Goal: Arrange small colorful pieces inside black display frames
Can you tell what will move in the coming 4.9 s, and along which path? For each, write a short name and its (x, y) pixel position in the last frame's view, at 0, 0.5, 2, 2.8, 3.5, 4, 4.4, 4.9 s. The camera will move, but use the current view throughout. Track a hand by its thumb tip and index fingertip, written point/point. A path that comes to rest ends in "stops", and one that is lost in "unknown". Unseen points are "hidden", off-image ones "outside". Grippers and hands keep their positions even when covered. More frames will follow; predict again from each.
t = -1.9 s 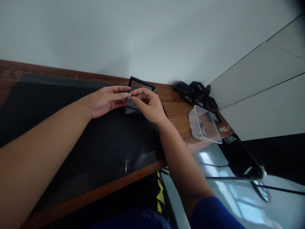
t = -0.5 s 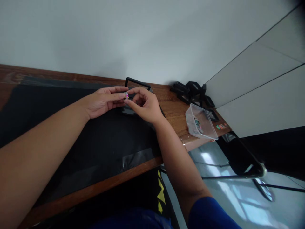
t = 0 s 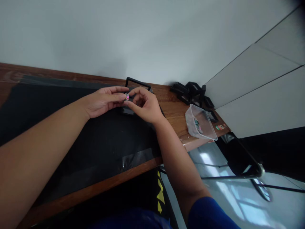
small pink piece: (127, 97) (127, 98) (128, 98) (128, 98) (128, 95) (129, 93) stops
right hand: (119, 104)/(128, 97) (119, 104)/(128, 97) (124, 103)/(128, 97) (122, 102)/(129, 96) (122, 98)/(127, 94) (120, 98)/(128, 93) (120, 97)/(130, 94) (120, 94)/(131, 93)

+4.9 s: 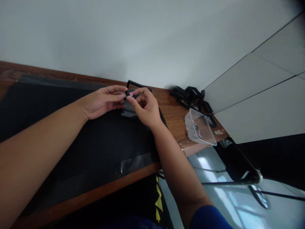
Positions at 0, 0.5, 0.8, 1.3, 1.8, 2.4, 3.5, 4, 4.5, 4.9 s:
small pink piece: (131, 94) hidden hidden hidden hidden hidden (137, 108) stops
small silvery piece: (125, 97) hidden hidden hidden hidden hidden (129, 105) stops
left hand: (127, 97)/(124, 90) (129, 101)/(128, 93) (129, 101)/(129, 93) (131, 104)/(132, 95) (132, 104)/(133, 96) (130, 100)/(128, 93) (128, 105)/(129, 105) (132, 110)/(132, 107) (128, 107)/(129, 105) (127, 108)/(126, 108)
right hand: (121, 97)/(131, 96) (123, 95)/(132, 97) (125, 92)/(132, 98) (124, 88)/(132, 100) (122, 88)/(130, 101) (132, 93)/(139, 97) (134, 112)/(138, 109) stops

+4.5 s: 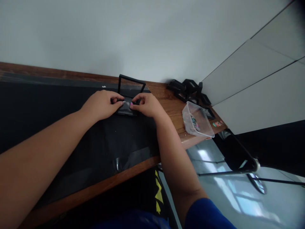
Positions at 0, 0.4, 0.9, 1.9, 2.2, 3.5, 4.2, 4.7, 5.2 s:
small pink piece: (132, 104) (132, 104) (131, 104) (129, 104) (129, 103) (128, 103) (125, 102) stops
left hand: (123, 103)/(124, 101) (122, 104)/(121, 104) (122, 102)/(123, 103) (128, 108)/(123, 102) (124, 104)/(123, 102) (119, 101)/(122, 98) (122, 101)/(121, 99) (122, 101)/(124, 100) (117, 100)/(118, 98)
right hand: (128, 107)/(132, 104) (130, 107)/(134, 106) (129, 107)/(131, 105) (127, 110)/(129, 110) (125, 111)/(125, 111) (128, 106)/(130, 106) (125, 107)/(125, 104) stops

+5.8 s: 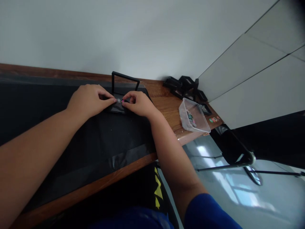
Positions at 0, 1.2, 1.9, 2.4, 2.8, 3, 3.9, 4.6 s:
right hand: (122, 104)/(122, 102) (123, 104)/(118, 101) (123, 104)/(120, 101) (122, 102)/(120, 100) (126, 92)/(127, 93) (190, 102)/(190, 100) (188, 118)/(184, 115) (186, 117)/(181, 114)

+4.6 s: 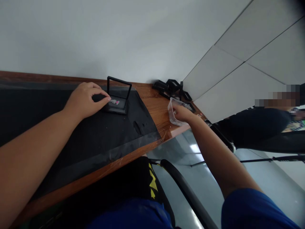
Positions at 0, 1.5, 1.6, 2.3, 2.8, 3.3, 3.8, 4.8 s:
left hand: (108, 97)/(108, 98) (109, 101)/(112, 100) (110, 101)/(112, 100) stops
right hand: (174, 115)/(170, 113) (125, 102)/(120, 98) (125, 104)/(120, 97) (122, 100)/(116, 89) (126, 104)/(119, 96) (121, 106)/(118, 101) (122, 106)/(121, 96) (183, 122)/(178, 121)

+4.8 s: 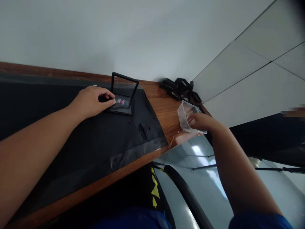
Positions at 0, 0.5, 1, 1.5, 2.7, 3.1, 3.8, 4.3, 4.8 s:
small pale pink-white piece: hidden hidden (191, 114) (182, 103) (131, 107) stops
right hand: (192, 127)/(186, 124) (189, 120)/(190, 122) (194, 115)/(193, 118) (184, 106)/(182, 106) (134, 107)/(130, 106) (127, 108)/(130, 107) (129, 107)/(125, 107) (132, 106)/(127, 105) (127, 107)/(129, 106)

